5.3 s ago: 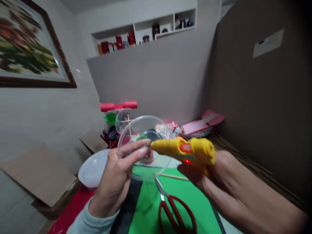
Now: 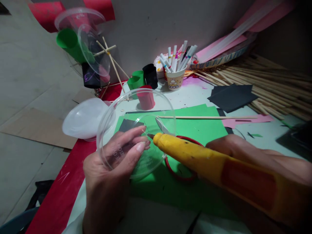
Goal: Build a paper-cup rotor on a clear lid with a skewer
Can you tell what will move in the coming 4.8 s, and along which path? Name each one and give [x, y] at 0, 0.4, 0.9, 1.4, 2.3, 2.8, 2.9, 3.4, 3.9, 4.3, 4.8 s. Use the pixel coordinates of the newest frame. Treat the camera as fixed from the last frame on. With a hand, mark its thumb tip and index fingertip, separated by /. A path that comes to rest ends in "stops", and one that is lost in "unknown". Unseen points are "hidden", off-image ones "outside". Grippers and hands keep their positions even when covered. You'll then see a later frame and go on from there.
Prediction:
clear round plastic lid: [136, 135] [137, 138] [137, 139] [133, 129] [193, 156] [188, 163] [186, 162] [184, 161] [180, 158] [172, 166] [185, 169]
yellow hot glue gun: [232, 175] [221, 175] [205, 173] [282, 145] hidden hidden hidden hidden outside [291, 107] [299, 111]
left hand: [145, 139]/[141, 128] [146, 138]/[141, 130] [144, 138]/[138, 130] [137, 132]/[133, 120] [131, 129]/[126, 107] [159, 146]/[167, 137] [171, 151]/[177, 146] [181, 157]/[178, 147] [185, 155]/[166, 133] [179, 163]/[154, 120] unknown
right hand: [200, 205]/[192, 151] [207, 181]/[214, 185] [222, 188]/[211, 186] [222, 177]/[212, 168] [252, 118]/[249, 115] [226, 129]/[238, 127] [224, 132]/[237, 131] [222, 134]/[231, 135] unknown

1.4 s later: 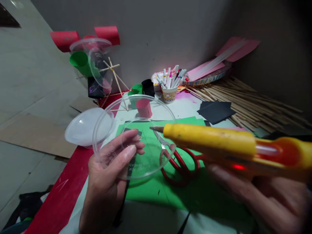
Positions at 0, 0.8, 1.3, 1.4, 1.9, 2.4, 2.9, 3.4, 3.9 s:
clear round plastic lid: [135, 138] [180, 160] [177, 164] [176, 164] [175, 164] [172, 162] [166, 168] [174, 168] [181, 191]
yellow hot glue gun: [236, 151] [273, 111] [274, 117] [274, 120] [269, 121] [252, 124] [240, 126] [242, 129] [257, 124]
left hand: [139, 141]/[135, 131] [134, 138]/[130, 120] [156, 152]/[162, 145] [165, 156]/[169, 152] [173, 161]/[170, 153] [175, 159]/[161, 141] [170, 164]/[152, 130] unknown
right hand: [202, 176]/[195, 169] [216, 132]/[218, 130] [202, 139]/[212, 138] [201, 142]/[210, 141] [200, 143]/[207, 144] unknown

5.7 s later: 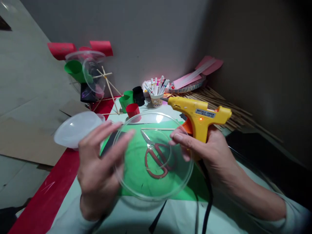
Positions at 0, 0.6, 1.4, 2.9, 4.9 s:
clear round plastic lid: [153, 156] [148, 158] [119, 140] [120, 142] [119, 146]
yellow hot glue gun: [200, 115] [205, 115] [183, 168] [172, 169] [160, 165]
left hand: [126, 149]/[133, 134] [142, 155]/[148, 153] [117, 142]/[121, 135] [127, 147]/[127, 139] [124, 152]/[125, 144]
right hand: [170, 135]/[177, 138] [184, 123]/[179, 135] [170, 177]/[161, 162] [157, 180]/[160, 175] [169, 178]/[155, 163]

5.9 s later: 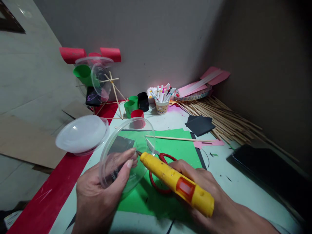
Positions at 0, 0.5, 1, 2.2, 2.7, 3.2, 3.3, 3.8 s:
right hand: [170, 189]/[168, 188] [173, 195]/[171, 191] [174, 193]/[165, 185] [174, 191]/[167, 186] [173, 190]/[169, 188] [169, 199]/[165, 184] [171, 198]/[166, 184] [173, 193]/[160, 182]

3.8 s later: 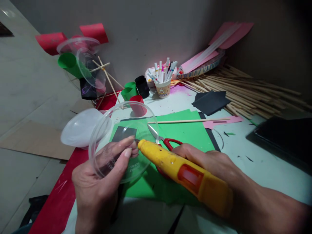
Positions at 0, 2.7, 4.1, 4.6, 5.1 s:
clear round plastic lid: [124, 142] [124, 139] [126, 146] [126, 146] [129, 149]
yellow hot glue gun: [183, 173] hidden hidden [177, 175] [176, 173]
left hand: [131, 149]/[132, 141] [127, 144]/[130, 138] [134, 148]/[133, 141] [135, 148]/[133, 141] [134, 150]/[136, 141]

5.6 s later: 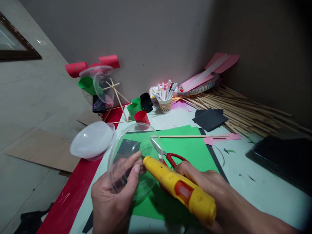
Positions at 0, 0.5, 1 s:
yellow hot glue gun: [178, 187] [179, 188] [183, 192]
left hand: [141, 163]/[141, 154] [138, 160]/[131, 146] [139, 161]/[130, 146]
right hand: [192, 199]/[178, 189] [183, 200]/[177, 191] [184, 194]/[177, 189]

